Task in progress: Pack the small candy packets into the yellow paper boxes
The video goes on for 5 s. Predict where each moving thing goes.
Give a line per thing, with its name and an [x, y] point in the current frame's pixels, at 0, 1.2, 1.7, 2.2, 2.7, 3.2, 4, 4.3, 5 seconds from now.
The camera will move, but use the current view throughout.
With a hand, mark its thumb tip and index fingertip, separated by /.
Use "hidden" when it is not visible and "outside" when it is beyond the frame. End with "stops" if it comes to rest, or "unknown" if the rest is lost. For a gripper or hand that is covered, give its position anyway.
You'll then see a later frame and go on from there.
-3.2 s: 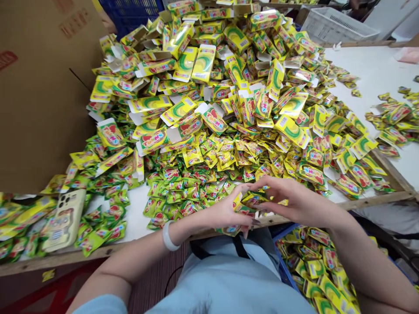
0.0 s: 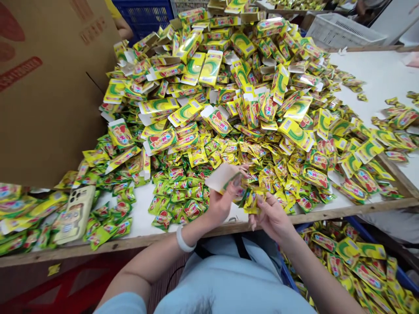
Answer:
yellow paper box: [229, 182] [248, 213] hidden hidden hidden hidden hidden hidden hidden
yellow paper box: [160, 140] [160, 140] [160, 140] [160, 140] [160, 140] [160, 140] [226, 167] [231, 177] [241, 197]
bunch of candy packets: hidden hidden hidden [265, 177] [248, 173] [258, 190] [256, 183] [263, 186] [259, 188]
left hand: [243, 181]/[248, 173] [261, 235]/[263, 200] [229, 175]/[233, 157] [228, 163]/[235, 159] [245, 176]/[249, 168] [223, 176]/[229, 161] [229, 183]/[215, 146] unknown
right hand: [261, 197]/[258, 197] [259, 221]/[253, 227] [262, 194]/[267, 187] [264, 185]/[261, 189] [256, 177]/[257, 183] [255, 195]/[252, 196] [257, 181]/[252, 188] [261, 187]/[262, 190] [263, 195]/[255, 191]

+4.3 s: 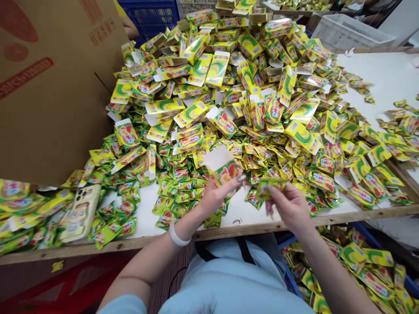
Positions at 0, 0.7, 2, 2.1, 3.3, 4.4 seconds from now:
yellow paper box: [238, 178] [248, 199] hidden hidden hidden hidden
yellow paper box: [188, 143] [188, 143] [188, 143] [188, 143] [177, 139] [204, 175]
bunch of candy packets: hidden hidden [242, 181] [230, 185] [260, 194] [215, 164]
right hand: [268, 189]/[269, 191] [270, 197]/[262, 193] [251, 183]/[244, 182] [241, 191]/[234, 189] [260, 201]/[257, 195] [218, 166]/[213, 167]

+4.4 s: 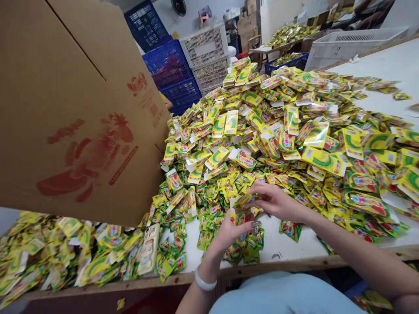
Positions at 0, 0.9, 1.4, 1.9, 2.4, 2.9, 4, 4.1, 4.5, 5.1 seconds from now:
yellow paper box: [238, 212] [282, 232] hidden hidden hidden hidden hidden hidden hidden hidden
yellow paper box: [323, 160] [323, 160] [323, 160] [323, 160] [323, 160] [312, 165] [317, 218] [357, 189] hidden hidden
bunch of candy packets: hidden hidden hidden [296, 214] [327, 205] [395, 202] hidden hidden hidden hidden
left hand: [258, 224]/[252, 210] [298, 264]/[288, 217] [292, 227]/[281, 216] [295, 219]/[288, 210] [318, 197]/[315, 195] [328, 174]/[327, 165] [326, 237]/[323, 204] [316, 225]/[315, 199] [279, 199]/[289, 198] [294, 182]/[289, 181]
right hand: [248, 202]/[244, 203] [290, 241]/[288, 249] [302, 213]/[296, 202] [304, 206]/[298, 214] [328, 207]/[329, 215] [386, 203]/[381, 205] [353, 213]/[344, 215] [374, 197]/[369, 194] [309, 202]/[301, 192] [312, 192]/[304, 196]

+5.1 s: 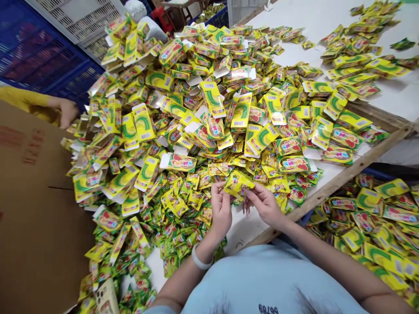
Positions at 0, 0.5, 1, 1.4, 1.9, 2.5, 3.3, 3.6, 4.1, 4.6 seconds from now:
yellow paper box: [263, 139] [263, 139] [254, 159] [235, 184] [246, 201] [252, 213] [261, 217] [312, 135] hidden hidden
bunch of candy packets: [238, 184] [263, 179] [276, 186] [269, 189] [258, 192] [259, 206] hidden hidden hidden hidden
left hand: [227, 187]/[226, 183] [251, 177]/[254, 174] [248, 163]/[252, 163] [248, 188]/[250, 182] [265, 214]/[259, 190] [265, 231]/[263, 199] [278, 239]/[264, 192] [254, 216]/[254, 189] [233, 192]/[239, 188] [264, 197]/[260, 186]
right hand: [245, 192]/[242, 194] [261, 185]/[258, 172] [273, 191]/[266, 185] [268, 197]/[259, 190] [266, 194]/[255, 194] [268, 208]/[268, 213] [267, 226]/[266, 237] [311, 147]/[309, 148] [286, 185]/[280, 182] [269, 191]/[267, 198]

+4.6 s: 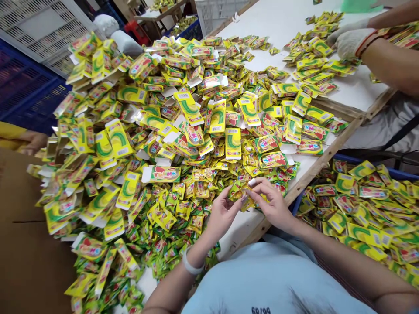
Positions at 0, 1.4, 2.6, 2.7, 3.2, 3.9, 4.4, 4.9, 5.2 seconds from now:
yellow paper box: [273, 160] [244, 179] [247, 212] [247, 213] [248, 215] [268, 197] [272, 165] hidden hidden
bunch of candy packets: [244, 196] [285, 168] [258, 206] [259, 208] [256, 208] hidden hidden hidden hidden
left hand: [246, 198]/[243, 188] [257, 192]/[246, 175] [266, 227]/[259, 214] [265, 227]/[259, 212] [267, 236]/[262, 214] [265, 224]/[257, 192] [223, 180]/[227, 172] [233, 192]/[240, 185] [247, 174]/[255, 170]
right hand: [250, 192]/[250, 199] [285, 173]/[277, 163] [270, 204]/[252, 205] [270, 206]/[250, 206] [261, 206]/[257, 206] [281, 178]/[279, 185] [280, 172]/[267, 160] [272, 171]/[277, 165] [277, 171]/[279, 171]

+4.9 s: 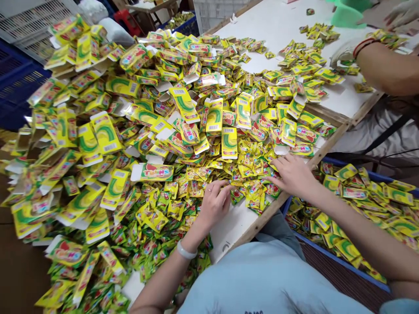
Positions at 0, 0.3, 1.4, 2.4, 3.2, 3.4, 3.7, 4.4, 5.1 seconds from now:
yellow paper box: [229, 143] [229, 143] [238, 144] [245, 207] hidden hidden hidden hidden hidden
bunch of candy packets: hidden [270, 168] [277, 174] [257, 201] hidden hidden hidden hidden hidden
bunch of candy packets: hidden hidden hidden hidden hidden [240, 179] [220, 195] [255, 179] [256, 179]
yellow paper box: [185, 104] [185, 104] [185, 104] [185, 104] [185, 104] [185, 104] [185, 104] [185, 104] [181, 115]
left hand: [228, 192]/[235, 185] [242, 174]/[250, 170] [232, 150]/[249, 143] [265, 225]/[257, 207] [213, 189]/[209, 182] [202, 191]/[205, 192] [207, 192]/[210, 194] [191, 110]/[173, 99] [177, 125]/[177, 96]
right hand: [266, 171]/[271, 166] [271, 172]/[273, 172] [274, 176]/[274, 172] [262, 199]/[260, 205] [241, 181]/[241, 171] [242, 181]/[244, 179] [225, 197]/[231, 192] [253, 183]/[251, 176] [255, 182]/[254, 178]

